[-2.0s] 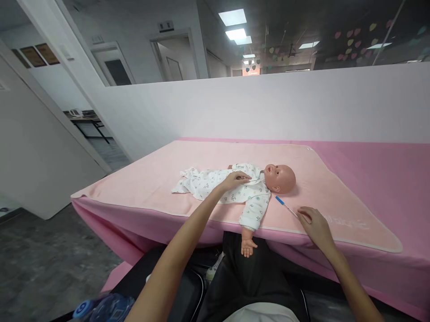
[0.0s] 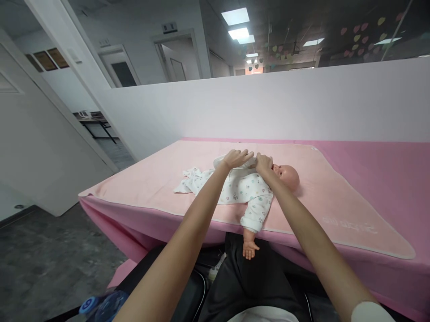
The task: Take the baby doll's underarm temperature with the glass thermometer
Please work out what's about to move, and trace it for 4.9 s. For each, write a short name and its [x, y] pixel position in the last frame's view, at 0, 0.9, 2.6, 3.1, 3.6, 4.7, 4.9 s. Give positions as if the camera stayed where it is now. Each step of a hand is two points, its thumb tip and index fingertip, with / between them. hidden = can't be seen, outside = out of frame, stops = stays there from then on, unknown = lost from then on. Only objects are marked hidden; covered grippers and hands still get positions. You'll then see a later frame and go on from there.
left hand: [244, 157]/[249, 157] [239, 177]/[240, 177] [242, 167]/[240, 168] [243, 167]/[241, 169] [243, 166]/[241, 168] [254, 165]/[255, 165] [247, 164]/[248, 162]

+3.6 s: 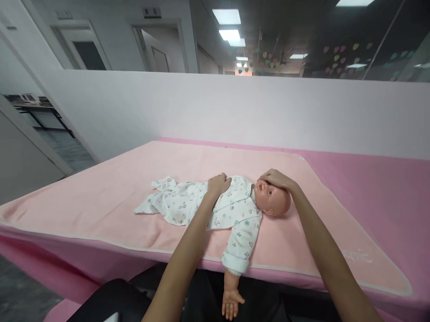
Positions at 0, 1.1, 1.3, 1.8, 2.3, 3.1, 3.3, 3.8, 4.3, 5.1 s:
glass thermometer with blue end: hidden hidden hidden hidden [248, 169] [263, 162] [283, 210] [285, 227] [289, 228] [289, 228]
left hand: [230, 177]/[227, 178] [243, 178]/[244, 177] [235, 176]/[236, 173] [238, 174]/[239, 174] unknown

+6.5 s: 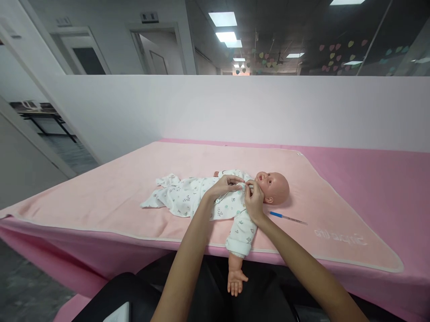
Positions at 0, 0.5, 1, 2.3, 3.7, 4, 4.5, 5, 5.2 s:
left hand: [243, 188]/[245, 183] [238, 187]/[240, 183] [218, 193]/[225, 185] [225, 194]/[229, 191] [225, 193]/[228, 191] [225, 192]/[228, 191] [228, 192]/[227, 189] [224, 196]/[226, 190] [211, 194]/[215, 191]
right hand: [248, 186]/[245, 185] [243, 189]/[239, 186] [230, 191]/[227, 190] [232, 190]/[228, 191] stops

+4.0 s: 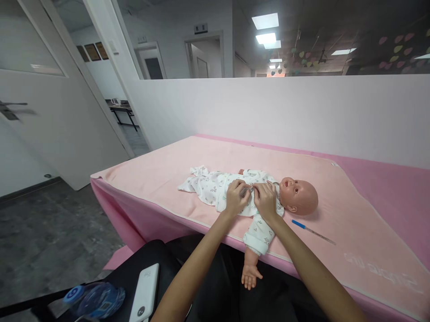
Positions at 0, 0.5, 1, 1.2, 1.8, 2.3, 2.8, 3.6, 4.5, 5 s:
left hand: [247, 189]/[250, 188] [250, 189]/[251, 187] [246, 192]/[249, 187] [234, 188]/[239, 186] [230, 186]/[237, 183] [235, 191]/[240, 188] [235, 190]/[239, 188] [235, 188]/[234, 194] [235, 186]/[237, 192] [235, 185]/[233, 186]
right hand: [257, 188]/[252, 189] [256, 188]/[252, 188] [258, 187]/[253, 188] [256, 189]/[251, 188] [240, 192]/[237, 192] [243, 188]/[241, 190] stops

